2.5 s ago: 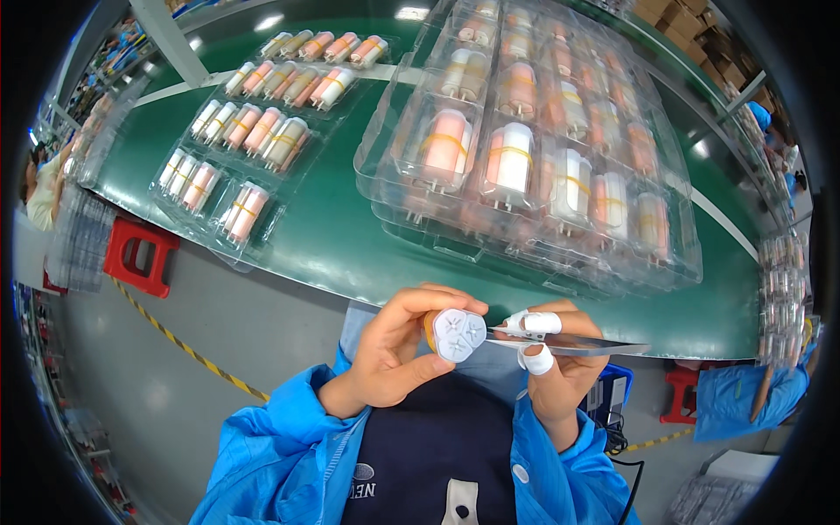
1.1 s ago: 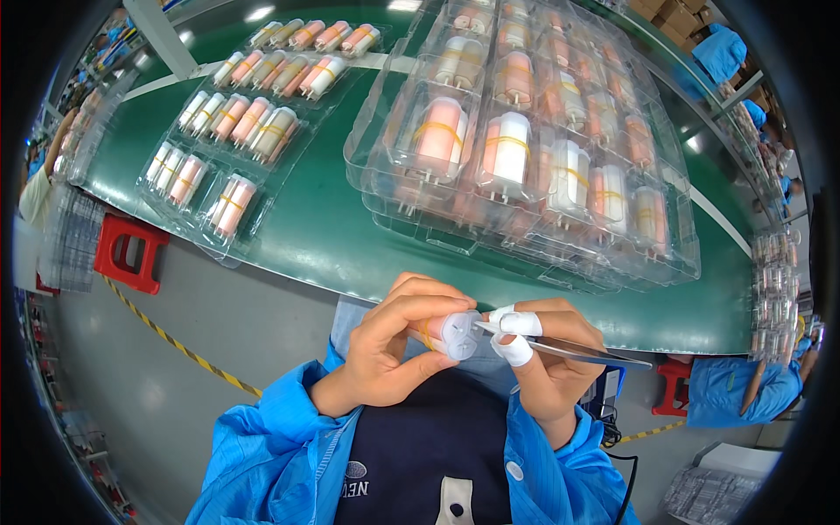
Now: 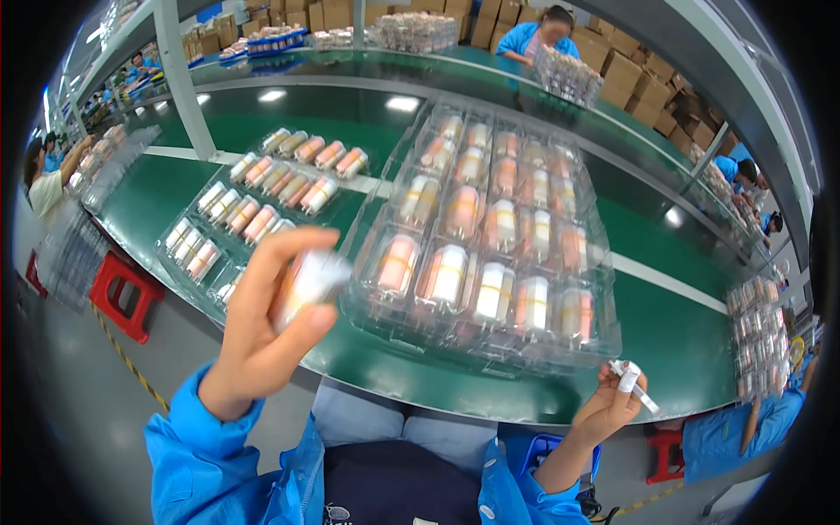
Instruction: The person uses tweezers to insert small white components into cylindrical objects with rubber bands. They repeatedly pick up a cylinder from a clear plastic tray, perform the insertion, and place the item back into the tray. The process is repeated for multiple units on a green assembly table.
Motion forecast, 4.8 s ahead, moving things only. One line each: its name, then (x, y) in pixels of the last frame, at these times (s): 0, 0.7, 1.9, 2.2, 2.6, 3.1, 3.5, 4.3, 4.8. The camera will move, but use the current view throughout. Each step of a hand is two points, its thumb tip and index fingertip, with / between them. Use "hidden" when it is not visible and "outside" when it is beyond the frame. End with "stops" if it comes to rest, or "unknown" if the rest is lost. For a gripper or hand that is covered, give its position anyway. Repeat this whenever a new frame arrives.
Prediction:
metal tweezers: (635, 387) (625, 388) (630, 384) (633, 377) (636, 362) (633, 350) (634, 337) (648, 332) (636, 348)
rubber-banded bundle of cylinders: (307, 289) hidden (411, 226) (411, 226) (415, 210) (422, 201) (420, 203) (421, 201) (432, 199)
stack of clear plastic trays: (488, 239) (488, 239) (488, 239) (495, 244) (496, 240) (502, 241) (501, 245) (490, 251) (501, 258)
left hand: (338, 315)/(331, 242) (424, 286)/(418, 201) (254, 282)/(240, 266) (334, 302)/(332, 255) (376, 279)/(364, 225) (384, 265)/(380, 250) (386, 266)/(381, 227) (398, 264)/(388, 222) (400, 275)/(397, 240)
right hand: (630, 378)/(628, 368) (623, 375)/(619, 366) (624, 375)/(621, 363) (629, 367)/(628, 347) (626, 344)/(624, 326) (622, 333)/(619, 316) (626, 320)/(626, 305) (635, 314)/(634, 300) (627, 326)/(619, 310)

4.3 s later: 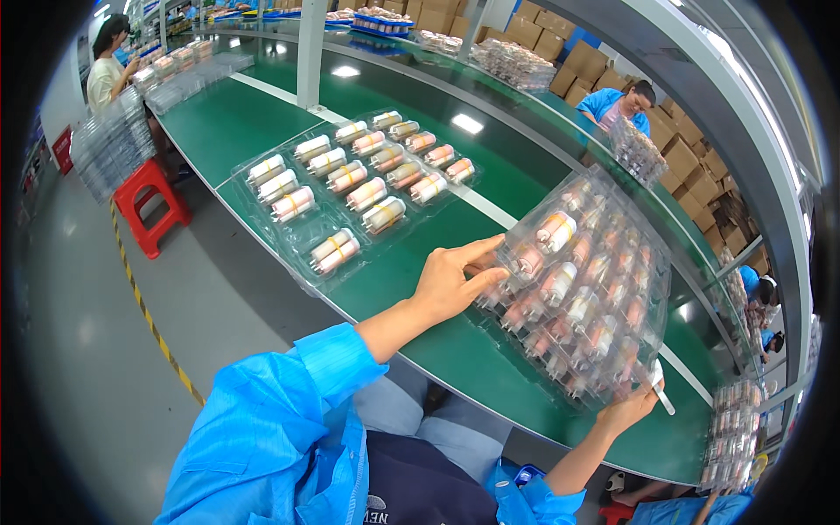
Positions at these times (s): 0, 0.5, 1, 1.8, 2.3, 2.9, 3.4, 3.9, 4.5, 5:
metal tweezers: (660, 392) (643, 407) (649, 427) (545, 409) (544, 417) (556, 418) (551, 416) (550, 417) (550, 412) (551, 410)
rubber-banded bundle of cylinders: (555, 232) (556, 232) (559, 257) stops
rubber-banded bundle of cylinders: (333, 251) (333, 251) (333, 251) (336, 243) (462, 354) (472, 391) stops
left hand: (502, 275)/(503, 237) (501, 285)/(496, 254) (480, 334)/(478, 285) (341, 254)/(338, 226) (458, 380)/(467, 329) (470, 412)/(492, 374) (471, 413)/(497, 375) (470, 413)/(496, 377) (469, 410)/(491, 375) (464, 410)/(495, 381)
right hand: (655, 375)/(656, 365) (642, 386)/(638, 371) (653, 415)/(652, 401) (514, 402)/(521, 397) (515, 404)/(523, 399) (523, 415)/(532, 399) (511, 409)/(522, 394) (512, 410)/(519, 398) (510, 405)/(515, 394) (505, 406)/(509, 394)

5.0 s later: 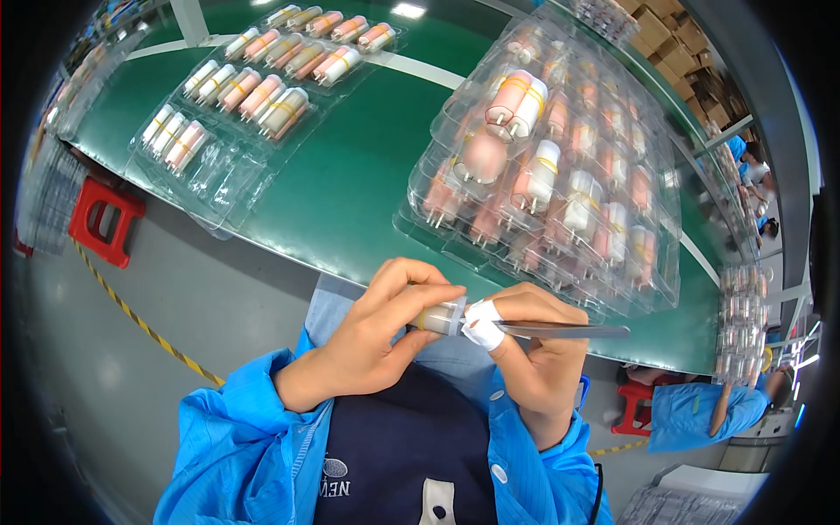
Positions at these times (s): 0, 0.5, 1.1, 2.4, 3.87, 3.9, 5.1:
metal tweezers: (545, 329) (558, 334) (550, 332) (581, 326) (546, 336) (547, 336) (552, 329)
left hand: (432, 334)/(462, 292) (440, 354)/(464, 297) (440, 351)/(461, 296) (439, 328)/(444, 281) (444, 332)/(458, 286) (444, 332)/(459, 285) (448, 345)/(448, 291)
right hand: (479, 329)/(481, 312) (500, 334)/(509, 306) (491, 329)/(497, 306) (525, 326)/(533, 301) (496, 326)/(502, 308) (496, 327)/(502, 308) (499, 320)/(508, 300)

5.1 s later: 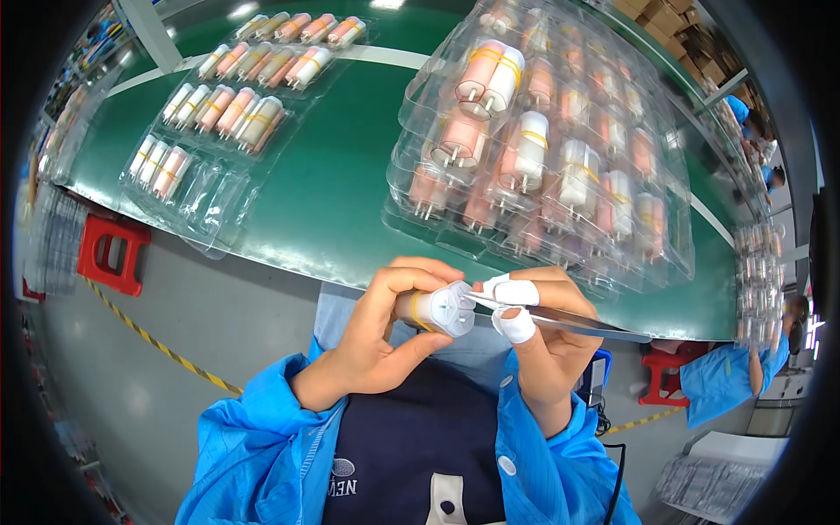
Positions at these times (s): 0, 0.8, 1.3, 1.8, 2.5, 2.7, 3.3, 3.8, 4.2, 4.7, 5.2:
metal tweezers: (556, 318) (555, 322) (559, 297) (556, 324) (556, 324) (553, 323) (552, 324) (558, 323) (563, 320) stops
rubber-banded bundle of cylinders: (436, 308) (435, 312) (434, 307) (435, 289) (440, 303) (440, 302) (440, 298) (441, 297) (439, 300) stops
left hand: (451, 341)/(443, 286) (450, 343)/(444, 289) (449, 333)/(443, 288) (448, 329)/(426, 244) (452, 325)/(450, 279) (453, 324)/(450, 279) (454, 322)/(450, 274) (445, 312)/(460, 274) (456, 333)/(452, 271) (455, 340)/(453, 275) (455, 341)/(453, 276)

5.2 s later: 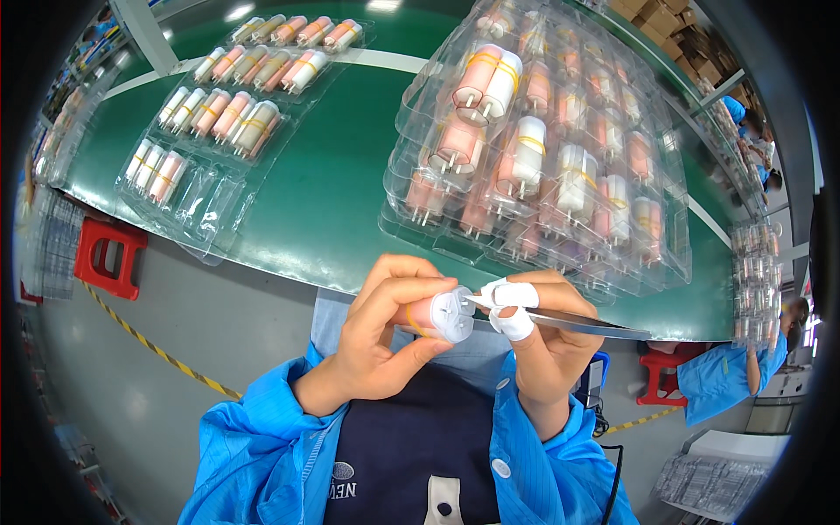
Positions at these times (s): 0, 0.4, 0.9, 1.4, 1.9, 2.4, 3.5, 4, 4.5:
metal tweezers: (559, 320) (560, 315) (567, 302) (558, 309) (558, 334) (556, 335) (681, 314) (668, 307) (667, 309)
rubber-banded bundle of cylinders: (434, 312) (436, 314) (425, 300) (432, 299) (443, 303) (442, 306) (517, 116) (555, 105) (543, 118)
left hand: (453, 347)/(450, 283) (451, 339)/(449, 284) (444, 338)/(437, 267) (440, 337)/(440, 265) (444, 328)/(448, 275) (444, 327)/(444, 280) (540, 170)/(524, 67) (547, 121)/(543, 67) (269, 135)/(266, 109)
right hand: (496, 314)/(503, 292) (489, 307)/(490, 295) (516, 306)/(522, 285) (508, 317)/(514, 290) (505, 339)/(512, 307) (502, 340)/(508, 306) (680, 304)/(678, 286) (667, 297)/(667, 281) (664, 296)/(665, 279)

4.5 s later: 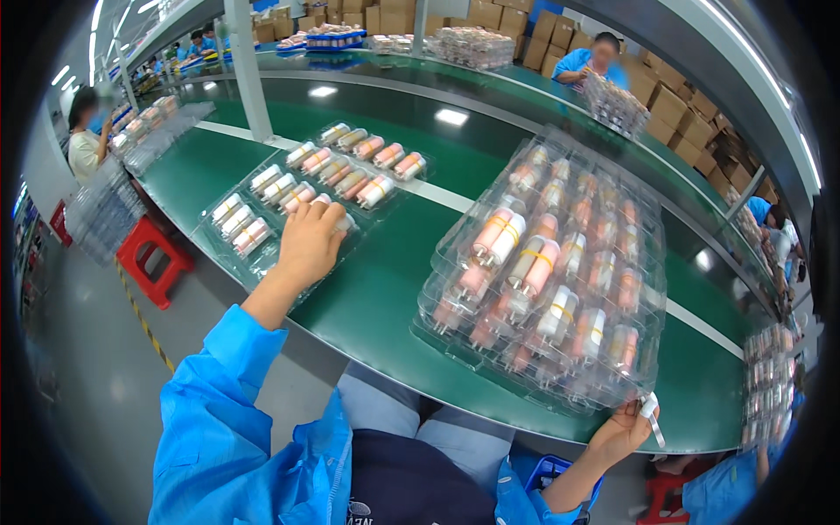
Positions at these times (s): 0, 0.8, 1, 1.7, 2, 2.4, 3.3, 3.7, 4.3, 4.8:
metal tweezers: (652, 421) (558, 427) (554, 431) (540, 433) (520, 429) (514, 436) (512, 422) (513, 427) (515, 419) (514, 418)
rubber-banded bundle of cylinders: (339, 226) (348, 233) (387, 311) (441, 410) (434, 410) stops
left hand: (340, 234)/(342, 213) (350, 257)/(347, 217) (391, 332)/(392, 289) (439, 431)/(458, 384) (433, 427)/(456, 389) (430, 420)/(463, 388) (430, 415)/(462, 388) (435, 419)/(460, 389) (428, 404)/(457, 388) (432, 403)/(459, 387)
right hand: (650, 409)/(653, 394) (527, 415)/(537, 408) (527, 417)/(537, 410) (498, 434)/(513, 412) (470, 433)/(485, 411) (460, 438)/(472, 418) (465, 420)/(474, 404) (460, 420)/(462, 405) (468, 417)/(476, 399) (465, 411)/(470, 397)

